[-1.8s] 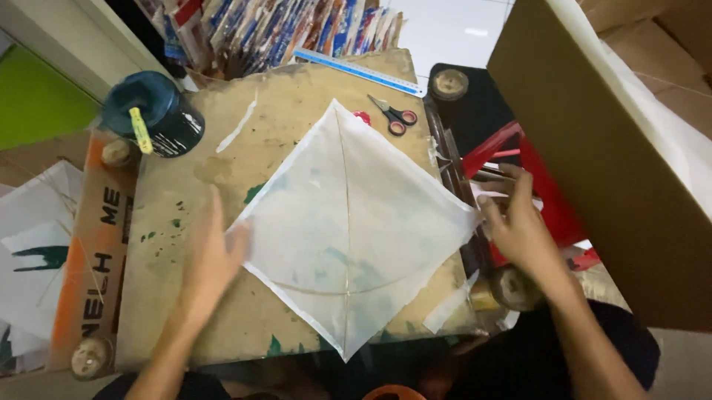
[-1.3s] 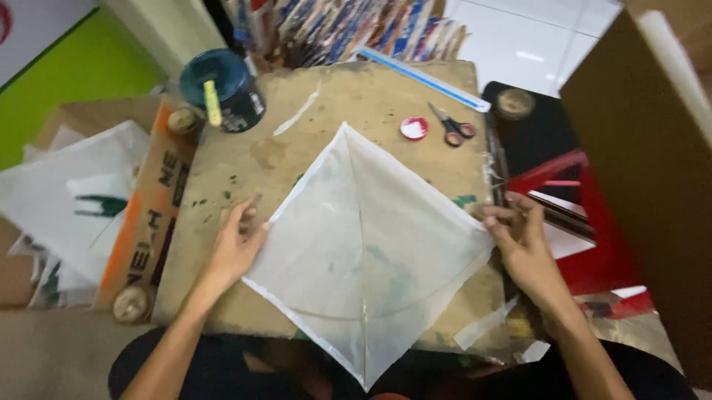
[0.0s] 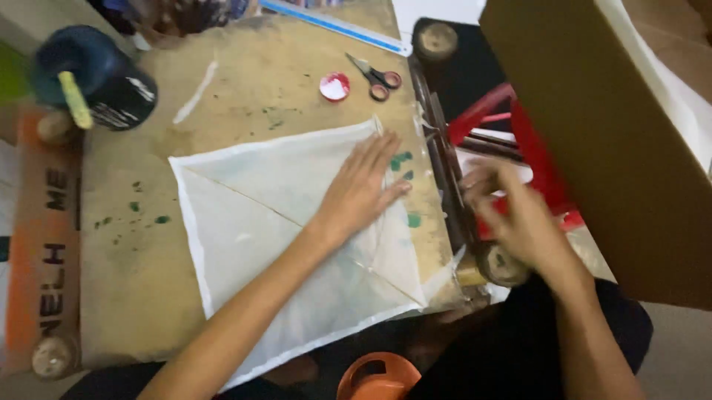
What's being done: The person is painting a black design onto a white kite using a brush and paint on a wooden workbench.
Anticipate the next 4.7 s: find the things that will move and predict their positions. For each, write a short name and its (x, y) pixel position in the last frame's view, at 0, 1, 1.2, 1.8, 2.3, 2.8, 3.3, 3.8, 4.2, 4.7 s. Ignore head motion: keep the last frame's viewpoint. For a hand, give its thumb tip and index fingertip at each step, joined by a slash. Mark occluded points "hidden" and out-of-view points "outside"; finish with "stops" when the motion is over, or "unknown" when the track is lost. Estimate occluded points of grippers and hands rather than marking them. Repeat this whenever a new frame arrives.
translucent white paper scrap: (443, 276) (439, 287) (468, 249) (474, 175) (461, 187) (467, 167) (477, 163) (463, 165) (436, 133) hidden
left hand: (411, 185)/(400, 139) (386, 217)/(378, 167) (402, 212)/(393, 163) (462, 177)/(458, 173) (459, 156)/(448, 168) (458, 154)/(451, 154) (466, 165)/(460, 165) (460, 159)/(460, 167) (408, 130)/(414, 118) (361, 165)/(373, 148)
right hand: (472, 205)/(470, 169) (466, 273)/(466, 219) (490, 217)/(510, 168) (473, 177)/(484, 147) (455, 191)/(466, 153) (464, 175)/(454, 157) (459, 173)/(465, 172) (460, 175)/(462, 160) (464, 129)/(467, 129) (438, 156)/(433, 150)

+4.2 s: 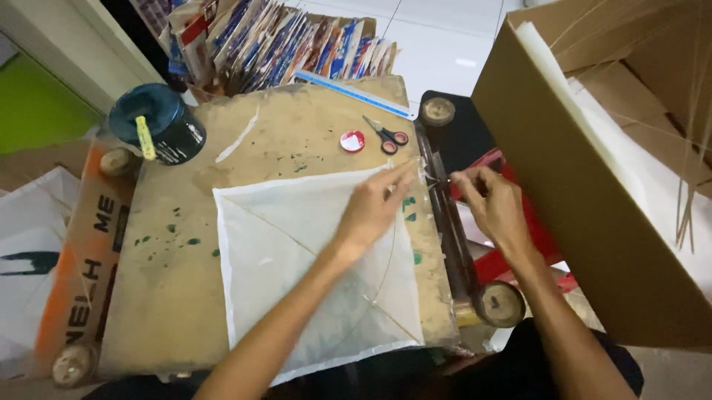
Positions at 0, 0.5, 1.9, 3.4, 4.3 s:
left hand: (411, 176)/(416, 167) (371, 202)/(381, 189) (390, 249)/(386, 203) (411, 229)/(406, 190) (410, 230)/(405, 192)
right hand: (460, 179)/(462, 180) (437, 201)/(433, 196) (417, 166)/(412, 163) (443, 173)/(446, 174) (431, 196)/(425, 190)

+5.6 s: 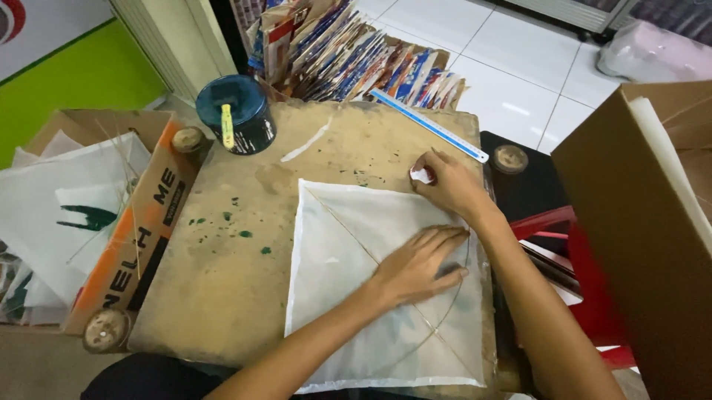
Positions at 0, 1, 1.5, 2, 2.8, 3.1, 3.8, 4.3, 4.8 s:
small red cap of white glue: (422, 174) (458, 262) (457, 261) (458, 262) (467, 265) (472, 273) stops
left hand: (462, 271)/(467, 235) (445, 277)/(451, 236) (446, 279)/(454, 238) (446, 279)/(455, 239) (446, 277)/(458, 240) (444, 259)/(452, 224) (470, 248)/(473, 227) (468, 235)/(474, 225) (464, 236)/(472, 224)
right hand: (412, 185)/(416, 170) (457, 288)/(477, 244) (475, 281)/(459, 269) (477, 282)/(463, 273) (469, 281)/(484, 221) (458, 283)/(476, 230) (511, 248)/(498, 217) (498, 238)/(489, 223) (498, 236)/(488, 229)

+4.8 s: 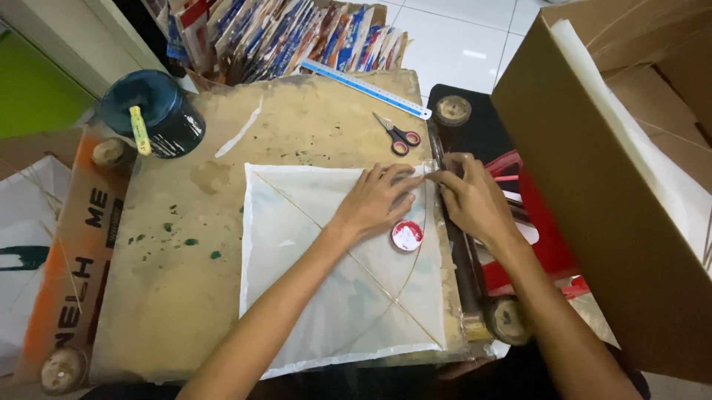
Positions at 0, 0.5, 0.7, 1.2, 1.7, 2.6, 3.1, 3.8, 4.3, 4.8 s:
left hand: (412, 198)/(419, 184) (412, 206)/(424, 194) (410, 207)/(424, 195) (409, 209)/(420, 194) (408, 239)/(422, 189) (419, 230)/(419, 186) (420, 227)/(418, 184) (417, 228)/(417, 187) (397, 256)/(423, 203) (396, 248)/(419, 204)
right hand: (445, 191)/(435, 185) (447, 191)/(441, 189) (447, 189)/(433, 175) (452, 198)/(449, 194) (432, 242)/(415, 232) (453, 207)/(435, 196) (448, 212)/(431, 207) (450, 215)/(435, 216) (437, 241)/(422, 245) (461, 231)/(433, 219)

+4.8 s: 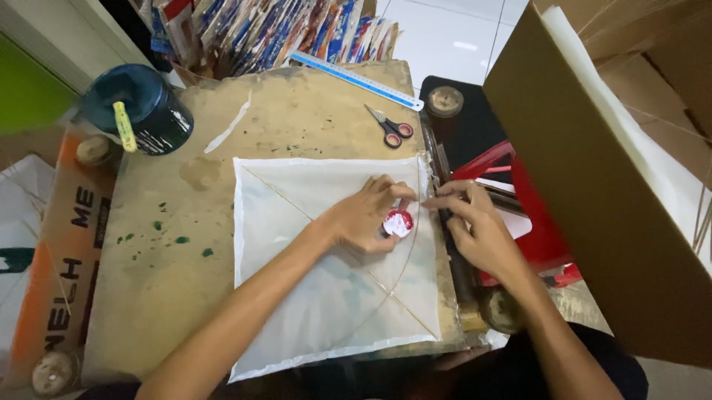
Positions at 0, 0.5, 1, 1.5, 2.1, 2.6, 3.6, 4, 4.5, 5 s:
left hand: (392, 241)/(414, 196) (410, 216)/(411, 181) (410, 217)/(412, 181) (409, 214)/(414, 180) (408, 214)/(413, 179) (409, 212)/(414, 182) (405, 218)/(411, 184) (400, 241)/(403, 190) (390, 243)/(392, 202) (413, 251)/(419, 210)
right hand: (457, 223)/(428, 211) (449, 211)/(427, 197) (448, 200)/(427, 187) (446, 217)/(428, 206) (444, 194)/(426, 178) (454, 237)/(431, 229) (448, 242)/(431, 232) (407, 250)/(412, 193) (419, 246)/(401, 236) (467, 256)/(438, 238)

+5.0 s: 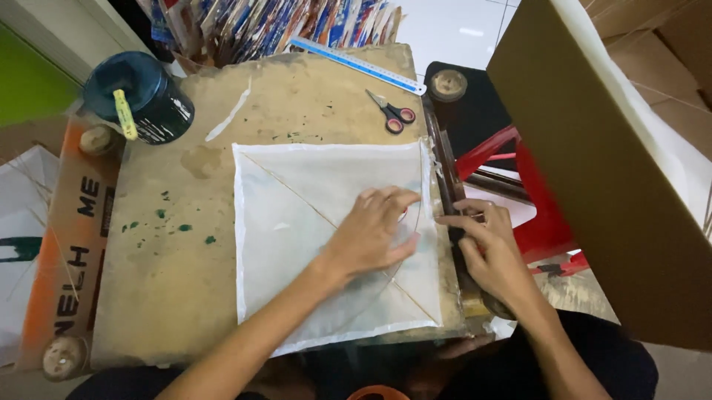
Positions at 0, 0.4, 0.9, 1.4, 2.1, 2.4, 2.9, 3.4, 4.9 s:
small red cap of white glue: (390, 207) (387, 203) (387, 203) (387, 203) (391, 208) (383, 191) stops
left hand: (414, 238)/(420, 196) (429, 251)/(432, 202) (429, 252)/(432, 200) (429, 253)/(435, 203) (390, 226)/(391, 183) (399, 234)/(407, 194) (430, 264)/(430, 216) (429, 265)/(431, 220) (426, 270)/(427, 222)
right hand: (468, 242)/(439, 224) (458, 247)/(441, 246) (453, 237)/(437, 227) (463, 238)/(447, 231) (418, 223)/(392, 213) (472, 247)/(443, 233) (456, 251)/(440, 242) (463, 239)/(440, 219) (463, 267)/(444, 271)

